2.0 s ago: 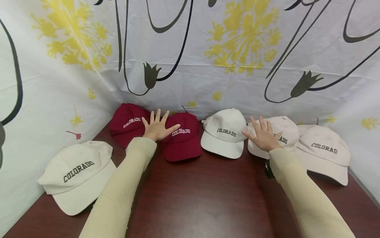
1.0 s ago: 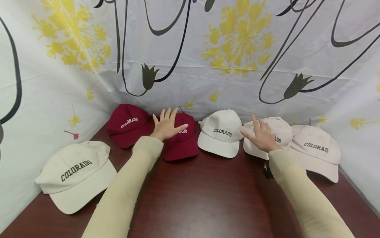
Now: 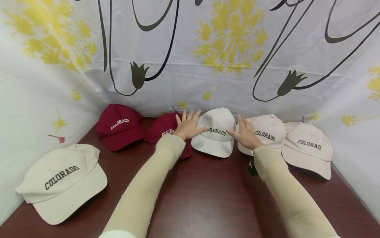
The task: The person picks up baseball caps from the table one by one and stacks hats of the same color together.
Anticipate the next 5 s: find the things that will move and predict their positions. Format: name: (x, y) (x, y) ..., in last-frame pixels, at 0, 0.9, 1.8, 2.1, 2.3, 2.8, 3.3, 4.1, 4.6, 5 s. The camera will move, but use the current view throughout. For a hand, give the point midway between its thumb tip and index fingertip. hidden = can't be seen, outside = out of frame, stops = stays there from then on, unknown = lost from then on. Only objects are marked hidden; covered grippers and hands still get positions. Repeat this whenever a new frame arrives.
white Colorado baseball cap: (215, 132) (215, 132) (216, 132) (217, 132) (218, 131) (220, 130) (222, 129) (224, 134) (227, 141) (230, 149)
left hand: (208, 118) (212, 126) (211, 132) (213, 132) (213, 131) (215, 130) (213, 128) (215, 135) (216, 140) (217, 148)
right hand: (237, 122) (233, 126) (230, 129) (230, 129) (231, 128) (234, 127) (235, 127) (239, 129) (243, 133) (245, 141)

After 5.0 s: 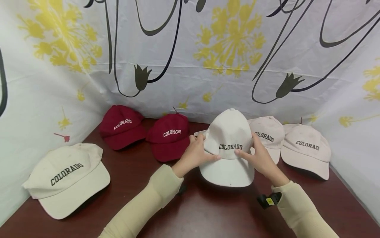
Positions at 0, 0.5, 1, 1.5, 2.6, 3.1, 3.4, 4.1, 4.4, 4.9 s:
white Colorado baseball cap: (229, 147) (231, 159) (227, 173) (225, 178) (229, 183) stops
left hand: (216, 147) (216, 158) (212, 172) (210, 174) (206, 173) (216, 158) (227, 152) (256, 149) (262, 147) (271, 146)
right hand: (244, 139) (246, 151) (242, 164) (239, 169) (244, 167) (254, 162) (260, 159) (278, 153) (286, 150) (291, 144)

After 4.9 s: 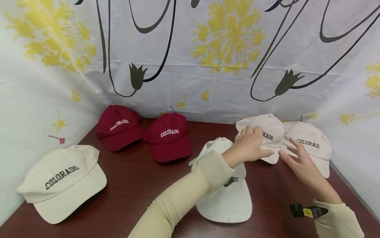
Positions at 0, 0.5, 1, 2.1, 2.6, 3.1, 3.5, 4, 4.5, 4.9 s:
left hand: (269, 146) (275, 140) (275, 134) (269, 129) (258, 131) (256, 136) (255, 136) (252, 135) stops
right hand: (290, 143) (293, 140) (291, 135) (291, 132) (286, 138) (282, 141) (283, 140) (286, 140) (288, 139) (285, 140)

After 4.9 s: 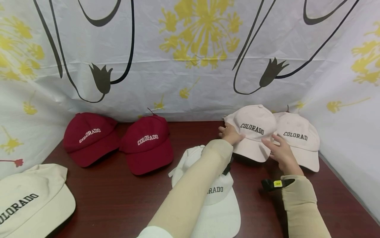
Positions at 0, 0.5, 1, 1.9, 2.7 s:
pale pink Colorado baseball cap: (252, 131) (257, 131) (260, 128) (266, 124) (266, 121)
left hand: (239, 130) (245, 129) (248, 127) (251, 121) (247, 113)
right hand: (272, 136) (272, 136) (275, 133) (280, 129) (282, 126)

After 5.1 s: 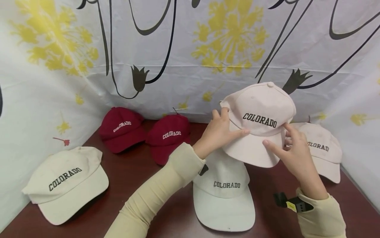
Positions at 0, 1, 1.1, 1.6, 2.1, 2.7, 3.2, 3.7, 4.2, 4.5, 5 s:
pale pink Colorado baseball cap: (258, 123) (242, 136) (241, 138) (235, 146) (230, 158) (227, 166) (224, 171) (222, 176) (220, 177) (219, 179) (215, 159)
left hand: (241, 119) (226, 134) (225, 135) (220, 146) (216, 158) (214, 167) (212, 170) (211, 174) (210, 177) (210, 177) (208, 172)
right hand: (277, 131) (264, 141) (263, 143) (259, 151) (254, 161) (250, 170) (247, 175) (245, 181) (243, 184) (242, 185) (253, 178)

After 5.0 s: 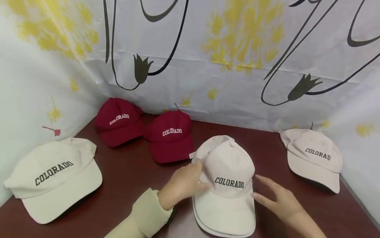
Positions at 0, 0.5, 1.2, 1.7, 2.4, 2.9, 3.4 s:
left hand: (212, 175) (270, 163) (297, 151) (301, 146) (307, 151) (301, 153) (302, 158)
right hand: (258, 184) (292, 171) (322, 154) (329, 156) (339, 160) (346, 163) unknown

